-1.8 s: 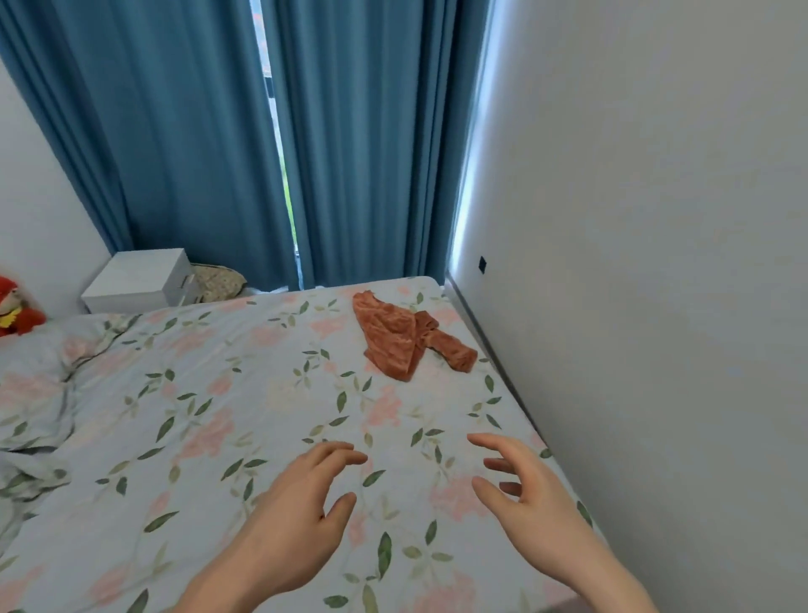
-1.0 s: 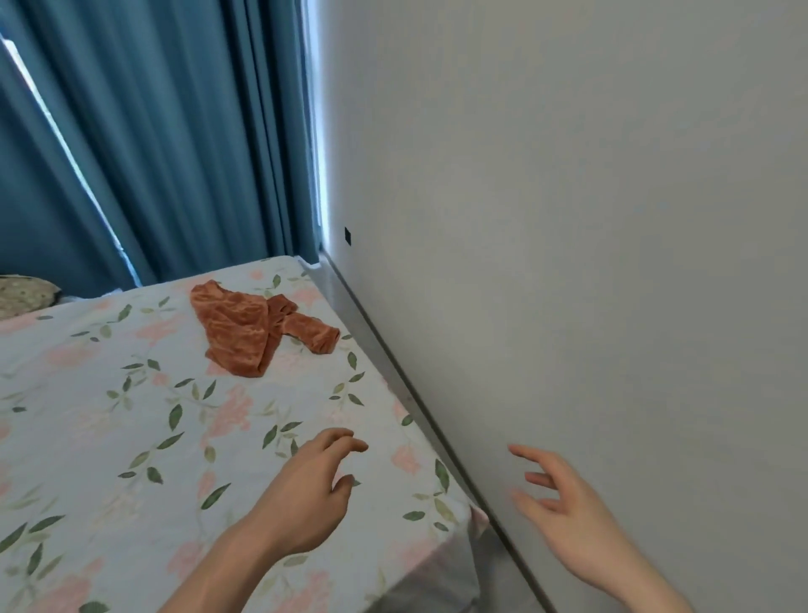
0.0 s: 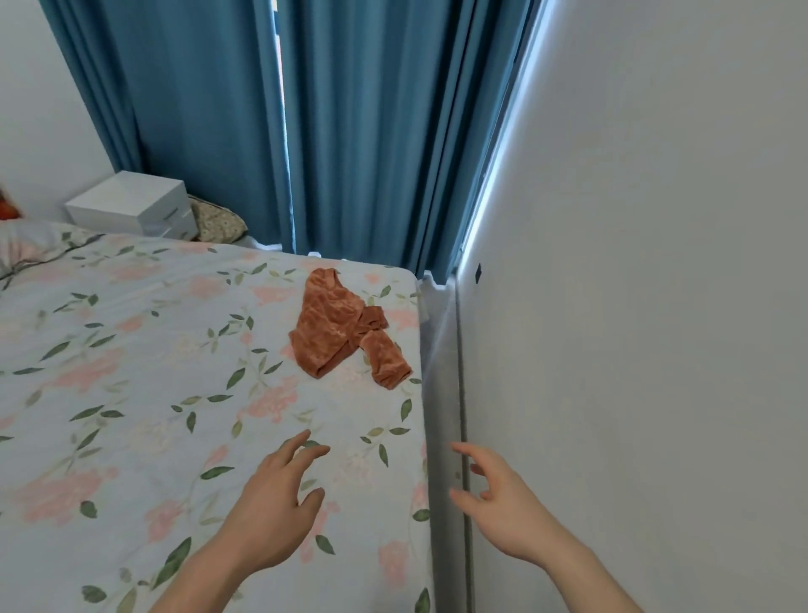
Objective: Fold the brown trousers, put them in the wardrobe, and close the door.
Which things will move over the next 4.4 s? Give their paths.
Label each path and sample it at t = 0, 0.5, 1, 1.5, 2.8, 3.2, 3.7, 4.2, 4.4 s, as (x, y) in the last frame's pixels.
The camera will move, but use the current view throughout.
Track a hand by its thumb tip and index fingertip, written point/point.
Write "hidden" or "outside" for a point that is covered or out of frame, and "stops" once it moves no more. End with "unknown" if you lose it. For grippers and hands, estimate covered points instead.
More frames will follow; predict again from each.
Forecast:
brown velvet trousers: (338, 325) (338, 325) (338, 325) (338, 325) (348, 308) (366, 255) (380, 259) (356, 337) (362, 358)
left hand: (322, 484)/(327, 442) (355, 400)/(354, 376) (370, 353)/(351, 337) (357, 345)/(337, 334) (343, 319)/(328, 309) (363, 316)/(336, 296) (360, 306)/(352, 301) (343, 294)/(348, 306) (354, 294)/(368, 302)
right hand: (452, 486)/(449, 442) (421, 367)/(410, 346) (430, 342)/(419, 323) (423, 328)/(411, 311) (369, 309)/(371, 312) (382, 259)/(375, 257) (403, 211)/(402, 201) (407, 291)/(402, 270) (408, 352)/(380, 335)

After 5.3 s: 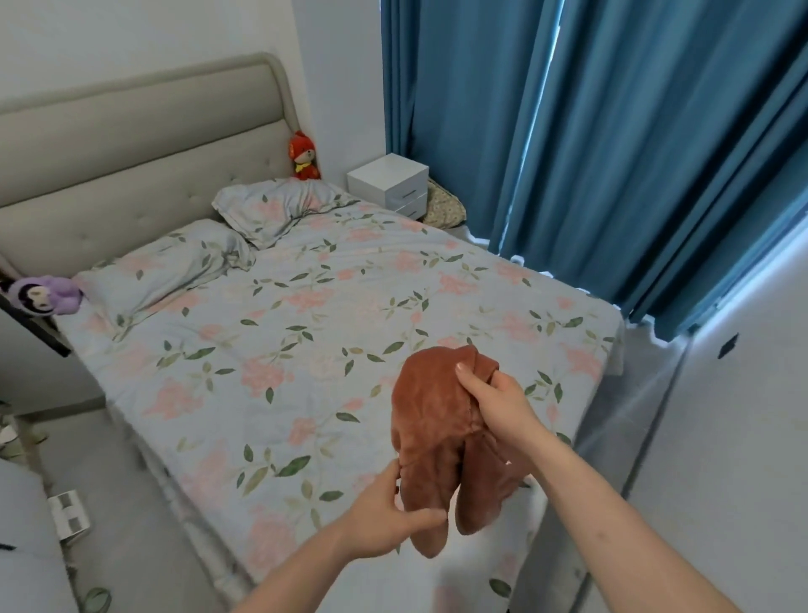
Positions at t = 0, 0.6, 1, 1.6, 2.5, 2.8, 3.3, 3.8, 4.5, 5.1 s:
brown velvet trousers: (444, 436) outside outside outside outside outside (256, 573) (226, 536) (176, 567) (189, 602)
left hand: (445, 511)/(427, 460) (298, 466)/(317, 485) (275, 448)/(292, 456) outside/(318, 586) (208, 570)/(254, 553) (169, 553)/(238, 529) (168, 468)/(183, 477) (199, 443)/(208, 424) (179, 458)/(174, 443) (186, 512)/(161, 500)
right hand: (456, 367)/(445, 378) (397, 585)/(420, 548) outside/(315, 597) (421, 488)/(376, 478) outside/(346, 506) outside/(288, 513) (318, 495)/(348, 492) (284, 574)/(331, 532) (253, 547)/(291, 560) outside

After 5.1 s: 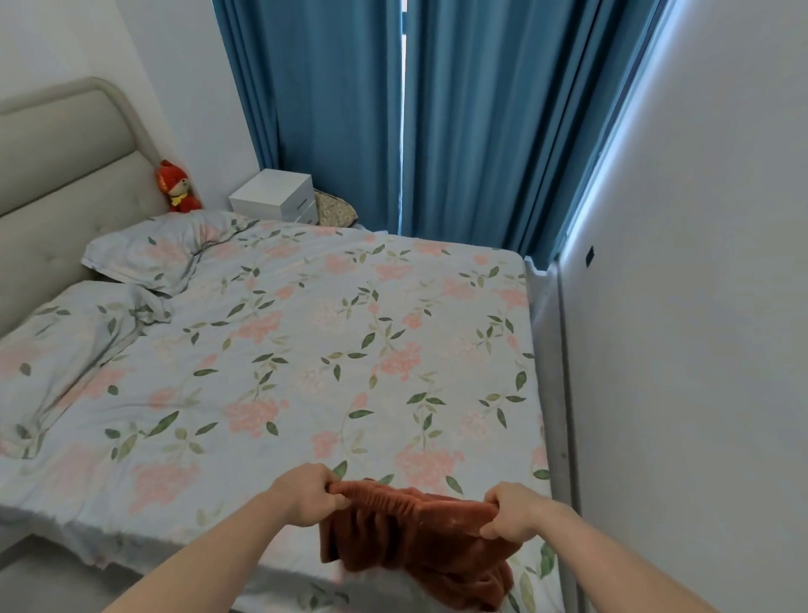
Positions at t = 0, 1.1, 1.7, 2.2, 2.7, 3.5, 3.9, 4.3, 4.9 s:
brown velvet trousers: (423, 537) (348, 76) (369, 373) (383, 436) (384, 432) (392, 429) (404, 429) (403, 423) (411, 414)
left hand: (347, 501)/(321, 503) outside (326, 435)/(311, 433) (331, 546)/(333, 540) (338, 535)/(319, 532) (389, 496)/(387, 464) (427, 535)/(430, 502) (389, 457)/(396, 448) (376, 405)/(370, 393)
right hand: (478, 530)/(486, 522) (481, 10)/outside (429, 429)/(418, 430) (430, 559)/(424, 545) (402, 540)/(397, 515) (432, 539)/(431, 526) (471, 539)/(458, 526) (420, 460)/(426, 456) (447, 437)/(444, 444)

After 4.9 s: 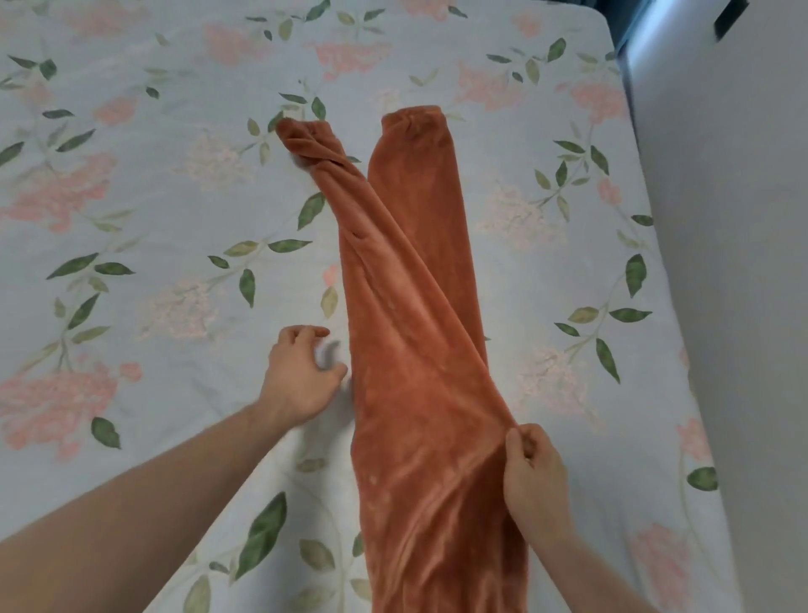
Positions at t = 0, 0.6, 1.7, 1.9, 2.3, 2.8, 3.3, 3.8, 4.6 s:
brown velvet trousers: (423, 379) (399, 319) (407, 270) (402, 250) (421, 259) (412, 257) (409, 303) (423, 410) (435, 438)
left hand: (339, 366)/(324, 336) (353, 305)/(267, 257) (364, 298)/(269, 250) (364, 297)/(269, 251) (364, 298)/(269, 252) (364, 299)/(270, 252) (362, 305)/(267, 249) (396, 345)/(350, 257) (394, 313)/(370, 282)
right hand: (513, 432)/(508, 452) (394, 260)/(415, 246) (355, 202)/(354, 177) (396, 120)/(388, 127) (439, 148)/(462, 149) (409, 116)/(417, 127) (435, 182)/(433, 146) (469, 299)/(454, 284) (473, 360)/(495, 334)

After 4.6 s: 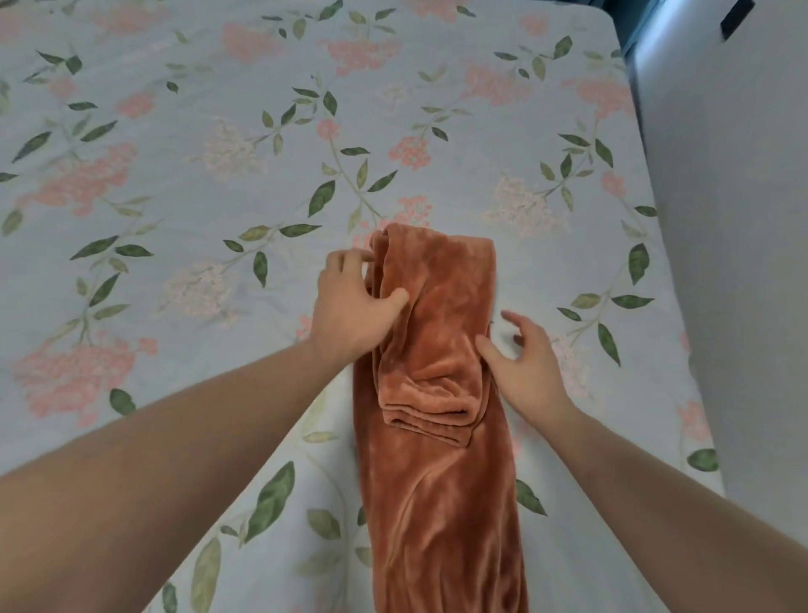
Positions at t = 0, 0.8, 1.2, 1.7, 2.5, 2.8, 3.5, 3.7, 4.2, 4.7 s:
brown velvet trousers: (438, 411) (440, 396) (444, 397) (460, 514) (451, 575) (450, 566) (463, 595) (453, 582) (413, 607) outside
left hand: (401, 288)/(378, 261) (416, 295)/(396, 279) (398, 294)/(401, 259) (393, 440)/(412, 364) outside/(369, 578) outside/(392, 581) (490, 510)/(457, 526) (513, 511)/(470, 413) (381, 581)/(331, 543) outside/(340, 572)
right hand: (476, 337)/(498, 313) (463, 278)/(476, 293) (479, 278)/(491, 276) (533, 440)/(536, 392) outside outside/(516, 602) outside outside (509, 586)/(552, 555) outside/(511, 574)

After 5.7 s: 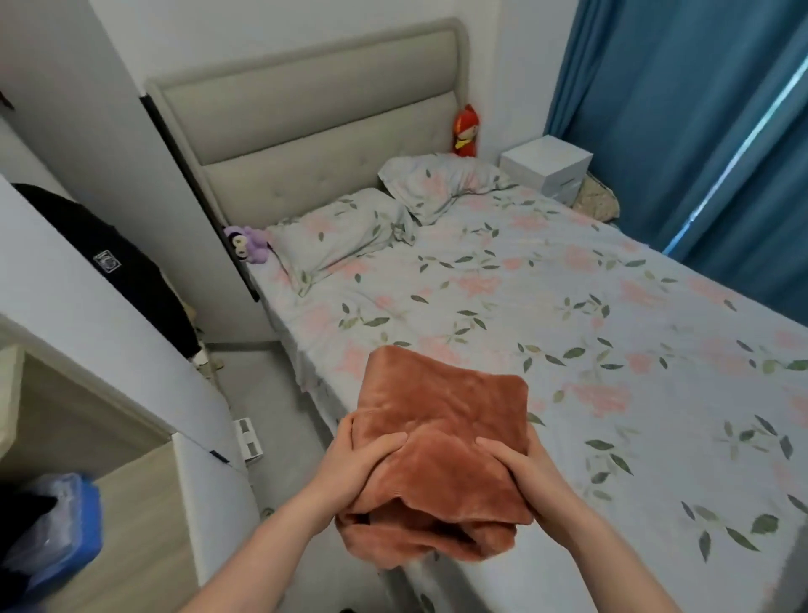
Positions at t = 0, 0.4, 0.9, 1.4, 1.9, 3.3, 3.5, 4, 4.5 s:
brown velvet trousers: (439, 452) (265, 406) (205, 289) (162, 175) (98, 87) outside outside outside outside
left hand: (411, 439)/(382, 417) (219, 397)/(207, 388) (152, 275)/(142, 281) (118, 157)/(97, 167) (40, 54)/(19, 71) outside outside outside outside
right hand: (475, 440)/(493, 409) (294, 379)/(321, 347) (228, 264)/(255, 248) (184, 152)/(201, 144) (113, 69)/(143, 69) outside outside outside outside

